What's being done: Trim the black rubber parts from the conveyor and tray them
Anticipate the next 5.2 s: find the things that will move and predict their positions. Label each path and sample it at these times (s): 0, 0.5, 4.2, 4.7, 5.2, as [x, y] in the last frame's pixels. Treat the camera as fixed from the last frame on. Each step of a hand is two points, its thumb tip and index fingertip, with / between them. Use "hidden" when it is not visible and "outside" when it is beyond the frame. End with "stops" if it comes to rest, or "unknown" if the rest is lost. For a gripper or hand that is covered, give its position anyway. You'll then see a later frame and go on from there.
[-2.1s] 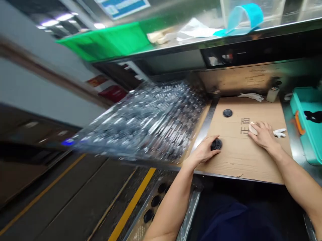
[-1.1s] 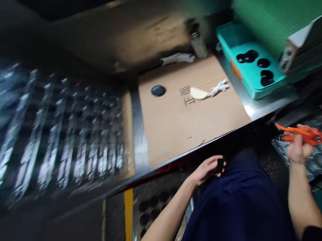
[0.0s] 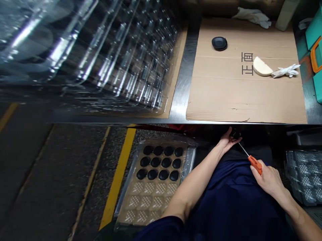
black rubber cap: [235, 134] [242, 138] hidden hidden hidden
orange air blow gun: [255, 163] [263, 164] outside stops
left hand: [232, 126]/[237, 130] [247, 143]/[245, 134] outside unknown

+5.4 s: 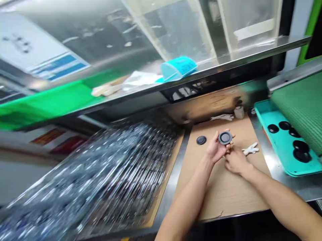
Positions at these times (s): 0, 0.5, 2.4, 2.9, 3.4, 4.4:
cream half-round sponge: hidden [227, 159] [227, 159] [227, 159] [227, 159] [219, 152]
white cloth-wrapped trimming blade: [251, 149] [247, 150] [212, 144] [216, 147] [238, 140] [238, 145]
black rubber cap: [225, 138] [209, 146] [215, 149] [217, 151] [210, 150] [199, 159]
left hand: [219, 131]/[229, 130] [207, 139]/[212, 140] [213, 143]/[222, 144] [212, 141]/[223, 144] [204, 142]/[208, 136] [193, 154]/[203, 148]
right hand: [226, 160]/[225, 158] [240, 153]/[240, 147] [212, 144]/[211, 144] [214, 145]/[217, 146] [235, 139]/[237, 138] [216, 159]/[217, 151]

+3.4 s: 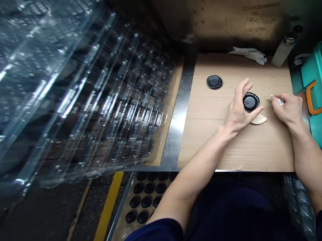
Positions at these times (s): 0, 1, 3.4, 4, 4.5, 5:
cream half-round sponge: [259, 120] [251, 108] [260, 115] stops
white cloth-wrapped trimming blade: [278, 100] [285, 108] hidden [280, 100] [267, 104] [269, 107]
black rubber cap: [251, 102] [225, 110] hidden [211, 132] stops
black rubber cap: hidden hidden outside [247, 97] [256, 107] [261, 112]
left hand: [246, 87]/[244, 80] [216, 99]/[230, 96] [319, 99]/[319, 82] [239, 91]/[255, 90] [247, 91]/[263, 103] [256, 95]/[266, 109]
right hand: [273, 99]/[271, 98] [247, 116]/[246, 105] unknown

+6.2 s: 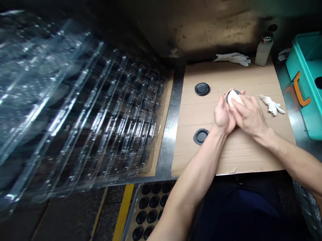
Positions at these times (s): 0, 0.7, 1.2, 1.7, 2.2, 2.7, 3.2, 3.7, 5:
cream half-round sponge: [234, 99] [247, 95] [250, 93] [249, 96] [248, 99] [248, 101] hidden hidden hidden
white cloth-wrapped trimming blade: [272, 105] [272, 105] [272, 105] [272, 105] [272, 105] [272, 105] [272, 105] [272, 105] [248, 99]
black rubber cap: [231, 96] [228, 99] [236, 98] [217, 109] [201, 134] [196, 138] stops
black rubber cap: hidden hidden hidden hidden hidden [316, 112] [305, 103] [289, 89] [245, 109]
left hand: [227, 89]/[239, 88] [222, 90]/[236, 92] [251, 101]/[231, 76] [219, 107]/[219, 107] [199, 128]/[198, 126] [222, 130]/[218, 112] unknown
right hand: [233, 106]/[229, 99] [246, 100]/[244, 99] [248, 101]/[245, 100] [247, 102]/[246, 101] [247, 104]/[247, 102] [244, 108]/[244, 106] unknown

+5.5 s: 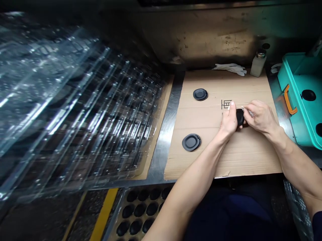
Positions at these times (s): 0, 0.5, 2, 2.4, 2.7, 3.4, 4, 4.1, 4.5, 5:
cream half-round sponge: hidden [240, 118] [240, 118] [240, 118] [238, 113] [234, 103] [250, 94] [248, 96] [246, 99] [232, 110]
white cloth-wrapped trimming blade: [248, 110] [251, 95] [244, 112] [257, 105] [263, 116] stops
black rubber cap: [240, 117] [230, 110] [239, 117] [227, 110] [224, 106] [228, 106] [229, 106] [229, 106] stops
left hand: [234, 98]/[243, 115] [225, 104]/[239, 102] [231, 99]/[240, 110] [217, 93]/[238, 100] [211, 91]/[232, 93] [226, 100]/[238, 96] [221, 102]/[233, 96] [221, 102]/[232, 96] [219, 102]/[227, 96] [223, 101]/[232, 98]
right hand: [244, 110]/[241, 113] [252, 93]/[250, 93] [240, 111]/[237, 112] [254, 103]/[255, 104] [233, 116]/[232, 110] [234, 114]/[230, 109] [256, 88]/[248, 86] [254, 87]/[246, 91] [244, 96]/[247, 95] [239, 114]/[228, 109]

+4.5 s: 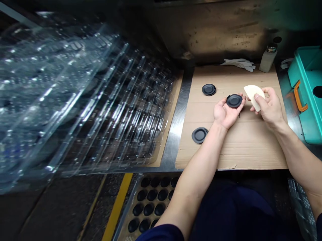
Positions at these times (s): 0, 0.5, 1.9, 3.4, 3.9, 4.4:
cream half-round sponge: [255, 95] [240, 106] [249, 114] [246, 113] [242, 113] hidden
white cloth-wrapped trimming blade: [271, 113] [271, 113] [265, 92] [270, 113] stops
black rubber cap: [234, 100] [234, 102] [240, 97] [212, 87] [215, 88] [219, 90]
black rubber cap: hidden hidden hidden hidden outside [305, 71]
left hand: [227, 98]/[236, 92] [231, 97]/[240, 94] [245, 92]/[241, 85] [218, 90]/[210, 91] outside outside/[314, 66]
right hand: [253, 92]/[255, 91] [246, 110]/[235, 105] [264, 92]/[261, 93] [240, 119]/[240, 113] [234, 119]/[234, 115] [247, 109]/[245, 108]

